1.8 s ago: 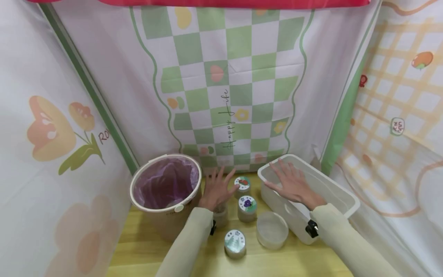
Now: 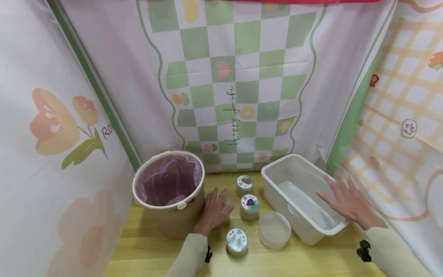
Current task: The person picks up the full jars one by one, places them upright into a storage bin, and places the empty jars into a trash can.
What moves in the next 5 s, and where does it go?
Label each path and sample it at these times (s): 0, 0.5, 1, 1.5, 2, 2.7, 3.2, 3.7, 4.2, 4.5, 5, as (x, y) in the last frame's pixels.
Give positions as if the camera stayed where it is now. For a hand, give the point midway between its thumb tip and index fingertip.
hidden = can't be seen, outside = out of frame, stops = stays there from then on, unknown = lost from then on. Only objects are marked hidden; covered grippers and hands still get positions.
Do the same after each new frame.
small clear plastic jar: (226, 210) (223, 207) (224, 205) (234, 179) (255, 161) (283, 158) (297, 164) (305, 174) (308, 185) (307, 187) (298, 189)
left hand: (238, 197) (235, 203) (234, 200) (247, 179) (268, 161) (296, 158) (310, 164) (318, 173) (319, 185) (317, 187) (315, 188)

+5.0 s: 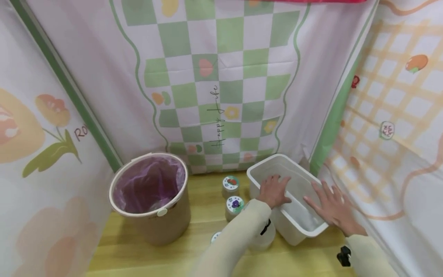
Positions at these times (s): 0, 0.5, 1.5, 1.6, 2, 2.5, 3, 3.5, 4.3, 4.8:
small clear plastic jar: (283, 188) (274, 190) stops
jar with green leaf label: (216, 238) (216, 238) (216, 238) (216, 238) (216, 238) (220, 243) (220, 244) (224, 235) (242, 211) (263, 191)
left hand: (299, 188) (280, 183) (244, 214) (242, 219) (238, 235) (236, 244) (233, 245) (236, 236) (253, 212) (274, 192)

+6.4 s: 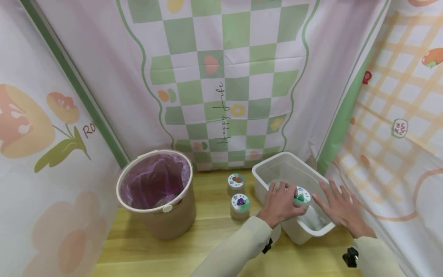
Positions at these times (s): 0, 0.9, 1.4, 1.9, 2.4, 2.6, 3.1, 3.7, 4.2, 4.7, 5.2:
jar with green leaf label: (300, 198) (309, 219) stops
wide translucent round container: (275, 233) (275, 233) (275, 233) (275, 233) (275, 233) (275, 233) (275, 233) (275, 233) (275, 233) (259, 224) (259, 224)
left hand: (308, 202) (301, 204) (269, 206) (224, 195) (177, 181) (163, 180) (148, 178) stops
right hand: (327, 189) (327, 189) (327, 189) (327, 188) (322, 185) (315, 187) (282, 204) (258, 225) (263, 229) (267, 231) (267, 229)

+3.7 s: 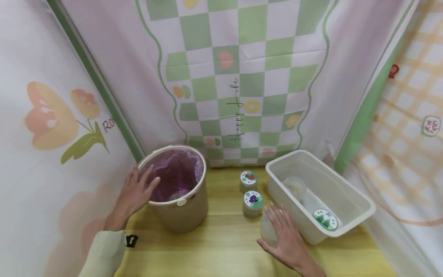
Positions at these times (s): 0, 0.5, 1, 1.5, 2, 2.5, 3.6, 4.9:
wide translucent round container: (271, 228) (271, 228) (273, 224) (272, 223) (258, 211) (237, 185) (177, 155) (173, 193)
right hand: (271, 224) (276, 228) (280, 230) (280, 228) (272, 216) (252, 188) (186, 157) (258, 190)

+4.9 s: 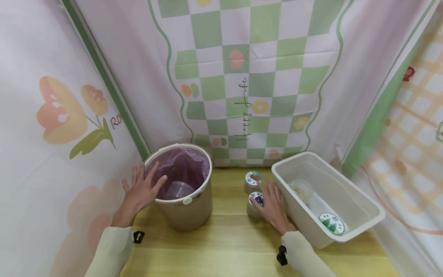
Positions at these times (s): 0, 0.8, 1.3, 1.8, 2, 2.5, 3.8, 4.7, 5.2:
jar with purple grape label: (255, 203) (256, 204) (253, 197) (245, 185) (241, 181) (232, 169) (187, 152) hidden hidden
right hand: (264, 191) (264, 202) (262, 197) (252, 186) (248, 180) (238, 168) (195, 152) (184, 168) (209, 156)

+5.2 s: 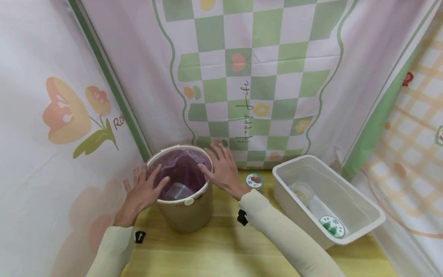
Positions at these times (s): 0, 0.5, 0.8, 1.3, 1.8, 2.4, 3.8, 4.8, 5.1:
jar with red fruit label: (254, 182) (254, 182) (254, 182) (254, 182) (253, 182) (256, 186) (251, 190) (239, 176) (234, 170)
right hand: (211, 157) (238, 160) (245, 167) (253, 177) (259, 183) (262, 186) (260, 190) (249, 175) (245, 169)

